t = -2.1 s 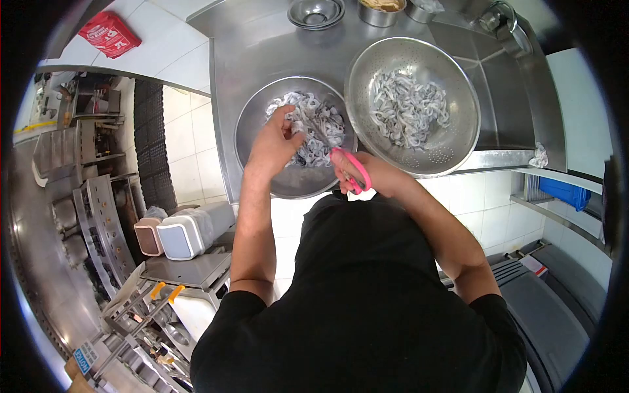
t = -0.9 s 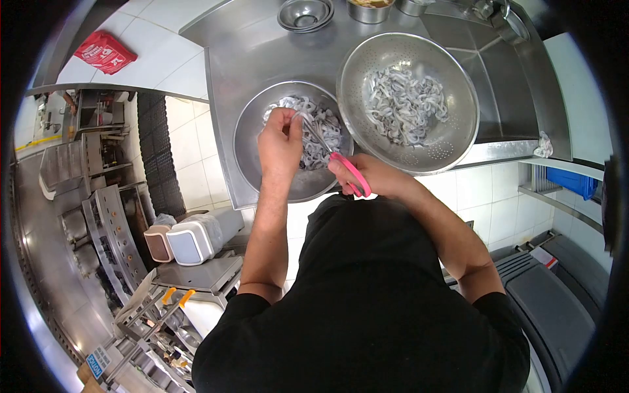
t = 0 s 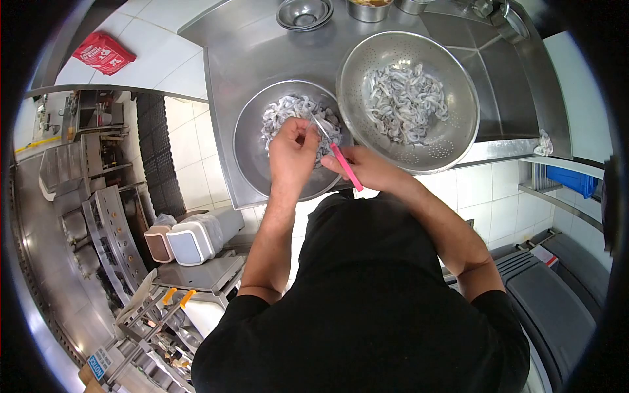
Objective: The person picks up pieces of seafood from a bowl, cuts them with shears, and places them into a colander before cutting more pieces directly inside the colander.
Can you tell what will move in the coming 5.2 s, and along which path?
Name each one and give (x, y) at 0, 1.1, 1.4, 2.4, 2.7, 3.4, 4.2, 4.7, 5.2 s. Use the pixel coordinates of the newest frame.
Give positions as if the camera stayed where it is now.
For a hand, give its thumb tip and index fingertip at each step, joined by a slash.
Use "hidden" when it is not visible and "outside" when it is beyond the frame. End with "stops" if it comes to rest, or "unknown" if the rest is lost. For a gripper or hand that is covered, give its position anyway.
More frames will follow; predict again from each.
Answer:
pink-handled kitchen shears: (334, 148) (330, 150) (325, 150) (325, 150) (326, 150) (332, 148) (340, 146) (400, 128) (479, 134)
pale raw squid strip: (311, 131) (302, 140) (296, 139) (298, 141) (291, 139) hidden hidden hidden hidden
left hand: (313, 129)/(310, 129) (305, 142)/(305, 133) (296, 142)/(297, 132) (293, 145)/(296, 137) (285, 143)/(288, 135) (270, 140)/(268, 129) (299, 138)/(288, 121) (324, 126)/(317, 110) (394, 124)/(399, 108)
right hand: (323, 161)/(339, 171) (321, 162)/(341, 177) (318, 159)/(340, 179) (318, 157)/(345, 178) (323, 154)/(348, 179) (333, 135)/(341, 174) (339, 143)/(344, 171) (399, 140)/(389, 156) (473, 134)/(457, 143)

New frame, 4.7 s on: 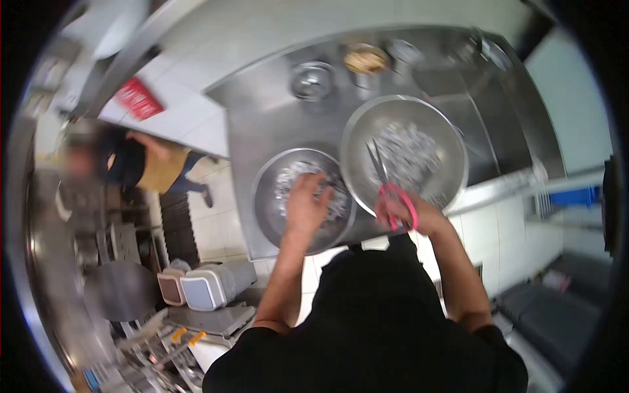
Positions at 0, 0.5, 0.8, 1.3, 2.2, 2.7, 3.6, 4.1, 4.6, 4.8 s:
pink-handled kitchen shears: (388, 189) (462, 182) (459, 180) (467, 173) (455, 143) (453, 142) (452, 144) (446, 145) stops
left hand: (329, 190)/(323, 177) (389, 184)/(393, 169) (405, 190)/(411, 174) (403, 183)/(406, 174) (384, 168)/(379, 158) (390, 170)/(385, 159) (384, 151)/(382, 145) (380, 156)/(376, 148) (379, 149)/(374, 144) (381, 142)/(373, 137)
right hand: (386, 200)/(381, 213) (456, 183)/(444, 194) (454, 181)/(443, 192) (463, 173)/(451, 185) (453, 149)/(448, 165) (450, 147)/(447, 165) (449, 149)/(447, 165) (443, 150)/(442, 166) stops

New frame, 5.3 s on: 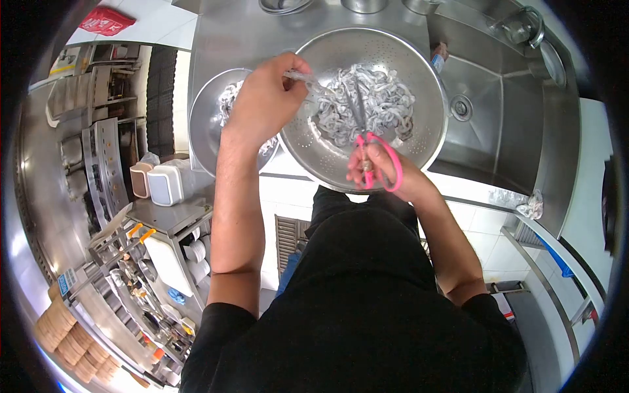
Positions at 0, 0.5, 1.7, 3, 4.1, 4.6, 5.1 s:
pink-handled kitchen shears: (366, 139) (332, 149) (253, 138) (228, 145) (244, 156) (253, 154) (254, 152)
pale raw squid strip: (308, 82) (290, 90) (222, 124) (217, 131) (214, 124) stops
left hand: (298, 85)/(300, 71) (279, 93)/(286, 78) (207, 130)/(216, 107) (225, 133)/(233, 141) (216, 131)/(217, 115) (229, 127)/(225, 114) (219, 118)/(227, 119)
right hand: (369, 143)/(353, 164) (355, 147)/(322, 182) (263, 138)/(269, 170) (230, 130)/(250, 163) (240, 157)/(266, 183) (246, 164)/(275, 182) (244, 163)/(278, 180)

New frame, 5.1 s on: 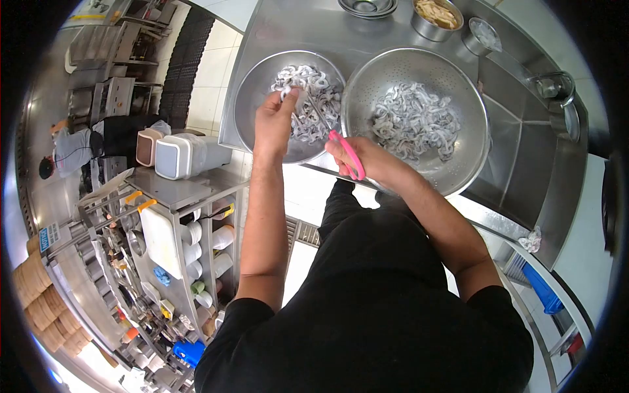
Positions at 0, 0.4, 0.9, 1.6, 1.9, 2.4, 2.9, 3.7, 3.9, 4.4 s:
pink-handled kitchen shears: (333, 136) (330, 139) (328, 137) (330, 133) (330, 129) (322, 130) (313, 127) (420, 111) (475, 125) (498, 151)
pale raw squid strip: (286, 92) (278, 90) (276, 95) (293, 106) (302, 107) (292, 105) (290, 114) hidden hidden hidden
left hand: (294, 92)/(299, 96) (286, 88)/(286, 86) (283, 89)/(281, 89) (306, 102)/(307, 99) (305, 106)/(307, 105) (287, 106)/(291, 107) (286, 116)/(290, 115) (280, 116)/(274, 118) (282, 111)/(276, 111) (381, 124)/(383, 117)
right hand: (324, 143)/(347, 170) (321, 150)/(345, 173) (320, 151)/(342, 171) (315, 155)/(336, 154) (316, 149)/(333, 150) (307, 150)/(326, 154) (302, 134)/(331, 156) (425, 109)/(418, 140) (480, 123)/(466, 146) (501, 149)/(485, 170)

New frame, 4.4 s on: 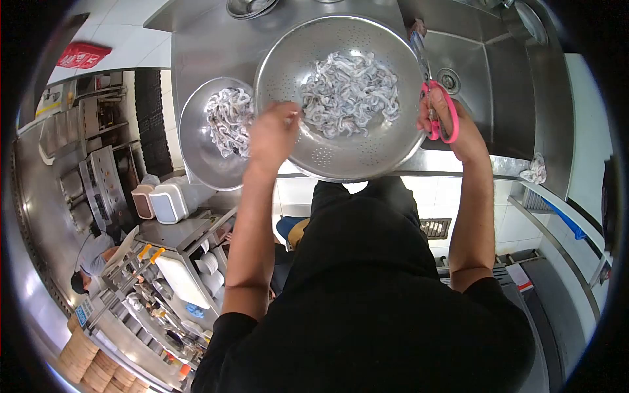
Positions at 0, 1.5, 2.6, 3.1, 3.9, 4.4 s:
pink-handled kitchen shears: (431, 89) (393, 112) (297, 123) (246, 121) (236, 126) (234, 132)
pale raw squid strip: hidden hidden (205, 83) (202, 93) (217, 112) (217, 133)
left hand: (295, 117)/(295, 110) (325, 96)/(325, 81) (208, 83)/(203, 80) (194, 94)/(193, 95) (215, 113)/(225, 110) (220, 131)/(225, 131)
right hand: (432, 86)/(428, 118) (392, 111)/(395, 131) (305, 116)/(308, 157) (254, 107)/(263, 157) (236, 112)/(253, 153) (224, 121)/(245, 146)

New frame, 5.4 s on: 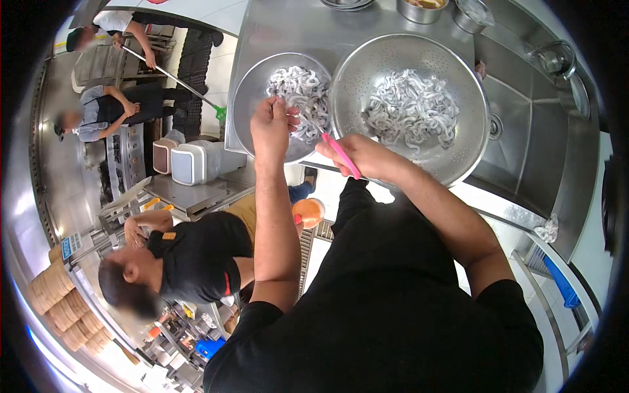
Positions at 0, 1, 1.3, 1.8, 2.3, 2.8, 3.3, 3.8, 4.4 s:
pink-handled kitchen shears: (326, 139) (317, 136) (312, 138) (303, 132) (309, 131) (459, 130) (490, 149) (488, 152) (457, 151)
pale raw squid strip: (286, 106) (292, 114) (290, 116) (287, 120) hidden hidden hidden hidden hidden
pale raw squid strip: hidden hidden hidden hidden hidden hidden hidden (384, 121) (376, 105)
left hand: (282, 98)/(286, 101) (291, 113)/(295, 114) (283, 115)/(289, 117) (283, 116)/(287, 118) (276, 120)/(271, 110) (309, 108)/(304, 102) (378, 127)/(382, 114) (380, 124)/(381, 115) (377, 112)/(362, 99)
right hand: (317, 147)/(347, 169) (305, 151)/(331, 160) (302, 155)/(333, 162) (291, 146)/(324, 157) (294, 137)/(333, 154) (456, 133)/(450, 154) (492, 149)/(477, 174) (486, 156)/(476, 176) (453, 154)/(447, 178)

